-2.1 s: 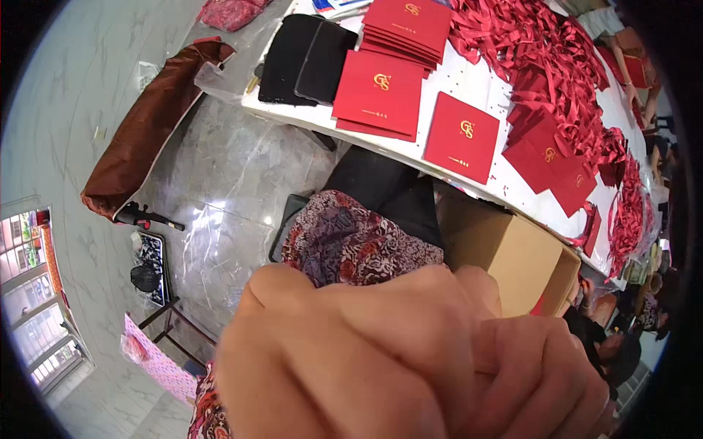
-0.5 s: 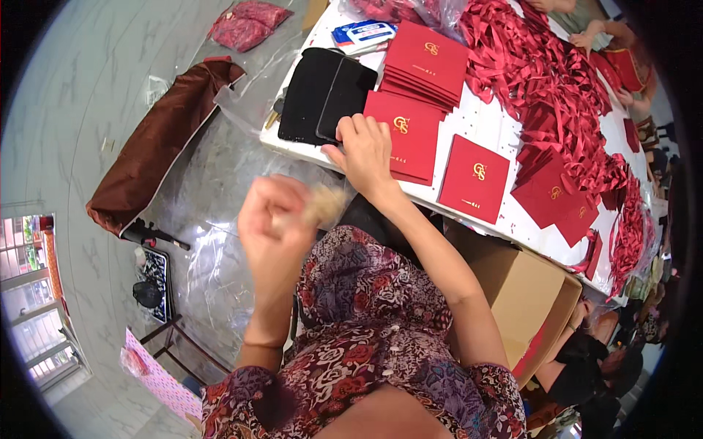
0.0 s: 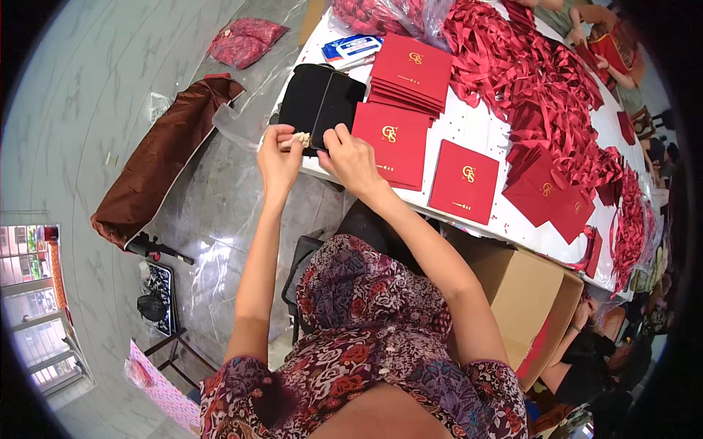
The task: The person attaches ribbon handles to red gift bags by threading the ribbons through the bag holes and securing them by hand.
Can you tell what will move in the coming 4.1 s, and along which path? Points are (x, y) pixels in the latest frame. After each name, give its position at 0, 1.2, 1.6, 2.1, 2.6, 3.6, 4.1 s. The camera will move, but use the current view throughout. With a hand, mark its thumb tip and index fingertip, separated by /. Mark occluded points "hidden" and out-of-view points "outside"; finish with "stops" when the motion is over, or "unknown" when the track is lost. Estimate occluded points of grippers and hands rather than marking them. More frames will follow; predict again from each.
red gift bag with gold logo: (464, 181) (464, 181) (465, 183) (456, 182) (456, 187) (464, 200) (470, 199)
crumpled beige tissue: (300, 139) (306, 123) (319, 122) stops
left hand: (298, 140)/(292, 133) (307, 121)/(304, 109) (383, 167)/(390, 150) (400, 199)/(408, 177) (423, 203)/(425, 180) (444, 175)/(446, 158) (448, 193)/(452, 170)
right hand: (322, 152)/(330, 144) (350, 162)/(352, 155) (449, 194)/(463, 177) (461, 186)/(471, 174) (458, 184)/(482, 164) (473, 177)/(485, 168) (465, 116)/(467, 106)

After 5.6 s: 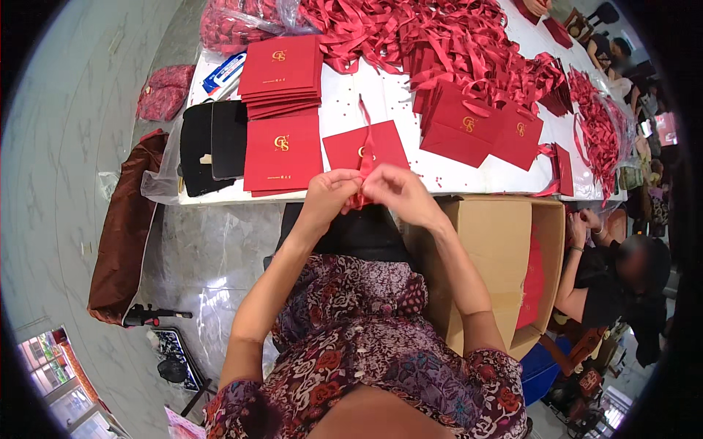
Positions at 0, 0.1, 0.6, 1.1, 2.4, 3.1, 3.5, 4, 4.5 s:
red gift bag with gold logo: (367, 157) (367, 157) (367, 157) (370, 161) (371, 172) (372, 183) (369, 182) (371, 179) (368, 163)
red satin ribbon: (366, 148) (359, 150) (371, 168) (404, 172) (401, 194) (398, 182) (394, 189) (398, 179) (364, 164)
left hand: (360, 178)/(364, 177) (358, 184)/(360, 182) (366, 205)/(365, 200) (366, 150)/(356, 128) (367, 148)/(365, 131) (373, 156)/(375, 143) (379, 159)/(384, 151) (372, 147)/(366, 138) (367, 126)/(366, 115)
right hand: (368, 186)/(369, 187) (377, 161)/(379, 165) (348, 114)/(358, 110) (386, 135)/(391, 134) (379, 136)/(386, 134) (390, 136)/(396, 137) (384, 148)/(389, 153) (392, 116)/(400, 120) (379, 139)/(389, 146)

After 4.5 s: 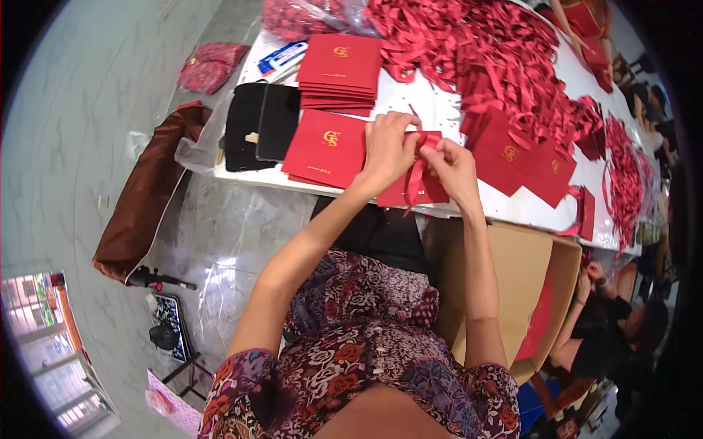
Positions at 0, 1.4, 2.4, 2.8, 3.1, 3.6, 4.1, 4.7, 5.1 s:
red satin ribbon: (417, 170) (373, 122) stops
crumpled beige tissue: (252, 137) (231, 137) hidden hidden hidden (394, 374) (331, 347) (247, 295) (228, 139)
left hand: (413, 135)/(414, 126) (218, 134)/(219, 135) outside outside outside outside outside (205, 233)/(193, 258) (223, 136)/(220, 134)
right hand: (423, 150)/(430, 159) (355, 182)/(358, 159) (400, 90)/(404, 77) (401, 89)/(403, 78) (404, 91)/(404, 86) (401, 94)/(406, 90) (403, 78)/(412, 78) (421, 103)/(427, 98) (391, 139)/(394, 135)

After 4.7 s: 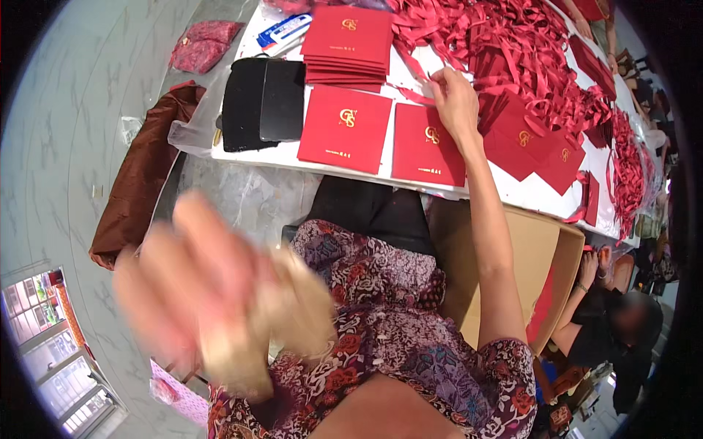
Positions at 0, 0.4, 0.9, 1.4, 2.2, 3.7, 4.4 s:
red gift bag with gold logo: (428, 145) (428, 145) (428, 145) (428, 145) (428, 145) (425, 163) (424, 162)
red satin ribbon: (415, 98) (415, 98) (415, 98) (415, 98) (415, 98) (422, 139) (456, 140)
crumpled beige tissue: (275, 318) (229, 119) (255, 128) hidden hidden hidden hidden
left hand: (212, 238)/(199, 269) (221, 115)/(219, 113) (253, 133)/(255, 120) (255, 111)/(253, 112) (265, 105)/(253, 99) (406, 122)/(414, 133) (414, 140)/(411, 120)
right hand: (433, 82)/(439, 77) (403, 118)/(406, 114) (362, 139)/(367, 132) (286, 142)/(289, 125) (383, 117)/(384, 111) (421, 155)/(422, 148) (436, 148)/(439, 145)

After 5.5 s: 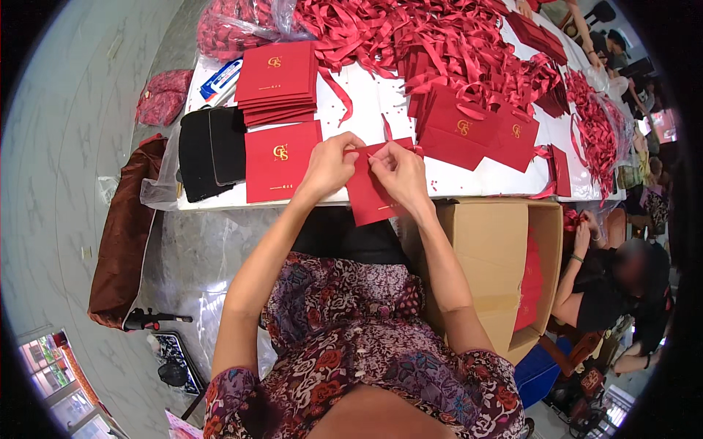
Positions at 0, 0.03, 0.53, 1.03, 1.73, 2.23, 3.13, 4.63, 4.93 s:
red gift bag with gold logo: (379, 182) (378, 183) (382, 185) (377, 183) (374, 194) (371, 195) (374, 200) (333, 203) (317, 200)
red satin ribbon: (375, 159) (374, 160) (375, 162) (373, 162) (379, 206) (378, 201) (378, 198) (364, 168) (341, 167)
left hand: (352, 154)/(356, 145) (352, 152)/(356, 144) (356, 155)/(363, 154) (359, 157)/(367, 149) (369, 169)/(363, 161) (366, 167)/(359, 161) (366, 145)/(362, 145) (324, 218)/(318, 204) (296, 201)/(290, 188)
right hand: (374, 159)/(379, 160) (374, 160)/(379, 161) (372, 167)/(380, 168) (372, 162)/(377, 162) (378, 155)/(379, 155) (373, 132)/(378, 135) (374, 145)/(375, 142) (371, 107)/(365, 109) (349, 119)/(347, 111)

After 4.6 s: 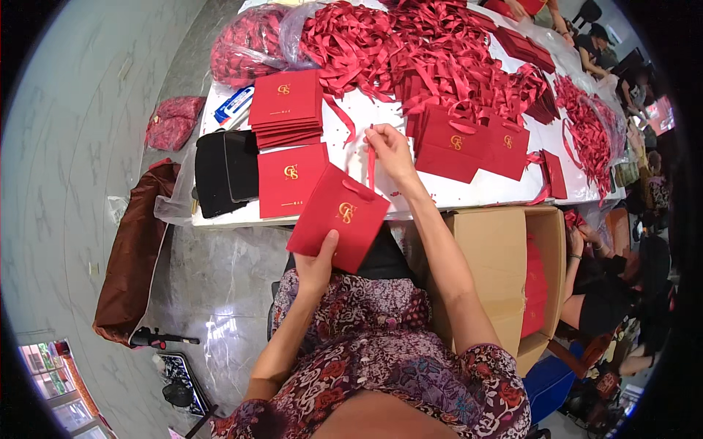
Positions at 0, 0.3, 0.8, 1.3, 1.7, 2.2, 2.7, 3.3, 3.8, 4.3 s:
red gift bag with gold logo: (339, 217) (325, 215) (368, 192) (374, 190) (378, 195) (379, 202) (371, 202) (376, 205) (373, 202) (380, 207)
red satin ribbon: (367, 184) (347, 183) (356, 144) (357, 141) (356, 140) (352, 145) (367, 143) (376, 146) (388, 156) (392, 157)
red satin ribbon: (343, 116) (341, 115) (396, 131) (412, 189) (409, 179) (400, 178) (396, 213) (393, 192) (401, 201) (406, 196)
left hand: (332, 232)/(325, 220) (305, 216)/(299, 205) (366, 214)/(375, 184) (394, 216)/(383, 180) (379, 186)/(375, 156) (378, 181)/(378, 165) (382, 181)/(390, 174) (381, 181)/(381, 168) (388, 189)/(395, 187) (395, 192)/(393, 185)
right hand: (371, 129)/(365, 131) (351, 141)/(349, 134) (425, 140)/(425, 140) (468, 184)/(468, 184) (406, 178)/(409, 179) (392, 176)/(400, 177) (393, 182)/(401, 180) (393, 176)/(397, 173) (402, 184)/(398, 186) (412, 150)/(413, 151)

